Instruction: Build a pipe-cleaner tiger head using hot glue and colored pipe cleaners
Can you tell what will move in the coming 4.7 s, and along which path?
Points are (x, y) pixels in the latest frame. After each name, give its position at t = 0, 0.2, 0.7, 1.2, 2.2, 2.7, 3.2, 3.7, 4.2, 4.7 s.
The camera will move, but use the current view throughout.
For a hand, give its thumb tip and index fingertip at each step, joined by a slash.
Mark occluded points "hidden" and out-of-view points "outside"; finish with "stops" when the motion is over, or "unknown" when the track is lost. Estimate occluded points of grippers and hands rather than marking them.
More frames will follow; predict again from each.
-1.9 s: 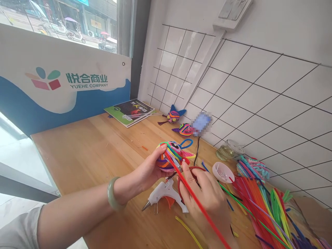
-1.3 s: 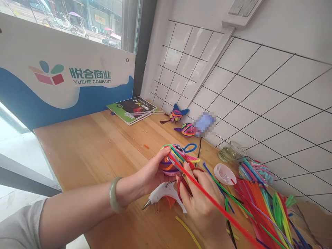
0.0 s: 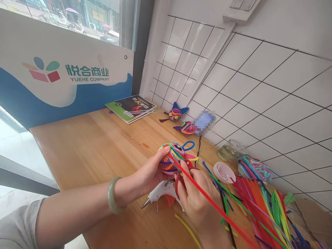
multicolored pipe-cleaner tiger head: (173, 159) (173, 159) (172, 157) (172, 155) (181, 165) (181, 166) (182, 166) (180, 164) (173, 157) (164, 143)
red-handled scissors: (181, 176) (181, 176) (190, 172) (210, 187) hidden hidden hidden hidden hidden (224, 196)
long red pipe cleaner: (213, 202) (221, 196) (208, 166) (196, 179) stops
left hand: (170, 148)/(178, 158) (170, 148)/(178, 159) (169, 147)/(178, 154) (171, 146)/(179, 147) (183, 162)/(185, 168) (185, 164)/(186, 169) (180, 158)/(191, 167) (185, 163)/(186, 166) (174, 149)/(182, 153) (163, 135)/(170, 139)
right hand: (180, 178)/(181, 160) (180, 177)/(180, 160) (188, 174)/(189, 158) (213, 186)/(210, 190) (184, 178)/(189, 187) (183, 179)/(189, 187) (185, 179)/(192, 187) (184, 177)/(186, 183) (188, 181)/(185, 189) (174, 195)/(176, 197)

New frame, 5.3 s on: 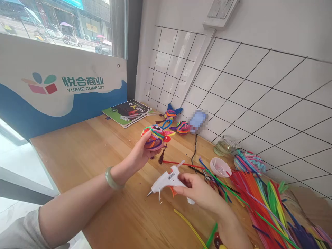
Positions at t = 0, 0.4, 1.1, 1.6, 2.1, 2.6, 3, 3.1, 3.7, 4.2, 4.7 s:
multicolored pipe-cleaner tiger head: (154, 138) (163, 147) (169, 153) (169, 153) (164, 147) (160, 144) (157, 139) (157, 139) (160, 142) stops
white hot glue gun: (169, 181) (167, 183) (167, 182) (167, 182) (166, 183) (165, 184) (181, 172) (191, 168) (191, 168) (190, 169) (187, 174)
left hand: (152, 132)/(159, 134) (162, 143)/(169, 143) (174, 159)/(171, 153) (175, 161)/(169, 152) (158, 140)/(171, 145) (154, 135)/(167, 141) (149, 131)/(162, 135) (149, 131)/(163, 136) (154, 137)/(165, 137) stops
right hand: (173, 188)/(172, 187) (176, 173)/(175, 174) (175, 171)/(172, 176) (175, 170)/(173, 178) (172, 179)/(172, 184) (169, 186)/(172, 191) (183, 178)/(184, 187) (189, 175)/(192, 188) (183, 173)/(181, 176) (183, 177)/(181, 177) (181, 179)/(181, 172)

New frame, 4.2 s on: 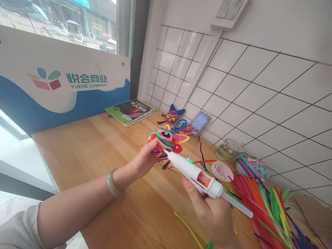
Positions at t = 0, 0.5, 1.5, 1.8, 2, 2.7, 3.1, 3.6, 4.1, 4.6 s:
white hot glue gun: (193, 173) (190, 177) (189, 179) (188, 179) (190, 179) (192, 177) (219, 169) (176, 191) (165, 195) (171, 195)
left hand: (157, 139)/(170, 140) (157, 139)/(168, 140) (158, 139)/(168, 140) (158, 138)/(169, 139) (158, 139)/(169, 138) (157, 138)/(168, 138) (154, 135)/(165, 137) (154, 134)/(165, 137) (160, 139)/(169, 139) (167, 147)/(174, 142)
right hand: (186, 181)/(183, 181) (184, 182)/(184, 175) (184, 184)/(186, 178) (185, 185)/(186, 176) (185, 184)/(185, 178) (186, 182)/(186, 181) (213, 175)/(204, 176) (182, 192)/(179, 202) (169, 188)/(176, 196) (184, 186)/(187, 210)

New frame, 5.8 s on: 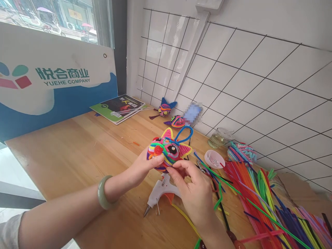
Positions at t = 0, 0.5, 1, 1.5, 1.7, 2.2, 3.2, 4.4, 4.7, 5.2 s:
left hand: (165, 156)/(173, 153) (166, 157)/(173, 150) (152, 140)/(175, 151) (151, 139)/(177, 151) (151, 139)/(177, 150) (156, 141)/(177, 149) (171, 170)/(171, 150) (169, 167)/(168, 150) stops
right hand: (170, 167)/(172, 169) (170, 167)/(173, 173) (172, 166)/(176, 171) (175, 165)/(180, 172) (179, 164)/(184, 170) (178, 166)/(183, 171) (173, 167)/(177, 174) (172, 168)/(176, 172) stops

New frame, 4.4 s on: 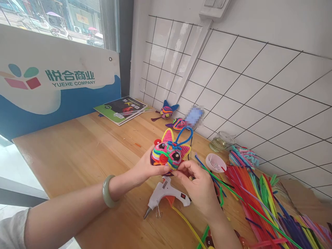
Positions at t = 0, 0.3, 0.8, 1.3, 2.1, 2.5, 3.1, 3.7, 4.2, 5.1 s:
left hand: (171, 168)/(170, 152) (172, 168)/(170, 152) (172, 168)/(171, 151) (172, 171)/(167, 150) (171, 173)/(167, 149) stops
right hand: (174, 170)/(177, 174) (174, 170)/(177, 174) (174, 170)/(177, 174) (176, 170)/(177, 174) (176, 170)/(179, 174) (176, 170)/(180, 174) (177, 169)/(180, 176) (177, 169)/(184, 178) stops

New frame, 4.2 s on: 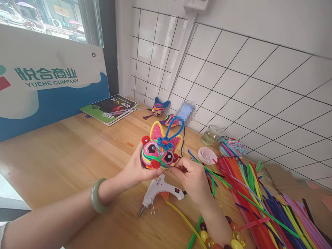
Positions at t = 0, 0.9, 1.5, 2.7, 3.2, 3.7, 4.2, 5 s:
multicolored pipe-cleaner tiger head: (158, 154) (158, 154) (159, 153) (158, 152) (157, 151) (159, 153) (157, 151) (163, 158)
left hand: (163, 172)/(156, 147) (164, 171)/(157, 145) (163, 171)/(158, 146) (163, 170)/(158, 146) (165, 166)/(157, 146) (162, 169)/(160, 146) (162, 163)/(157, 144) (166, 176)/(164, 149)
right hand: (167, 166)/(175, 173) (168, 166)/(175, 173) (167, 166)/(175, 172) (168, 166)/(174, 174) (166, 165)/(170, 173) (167, 165)/(172, 172) (168, 165)/(173, 171) (182, 152)/(179, 145)

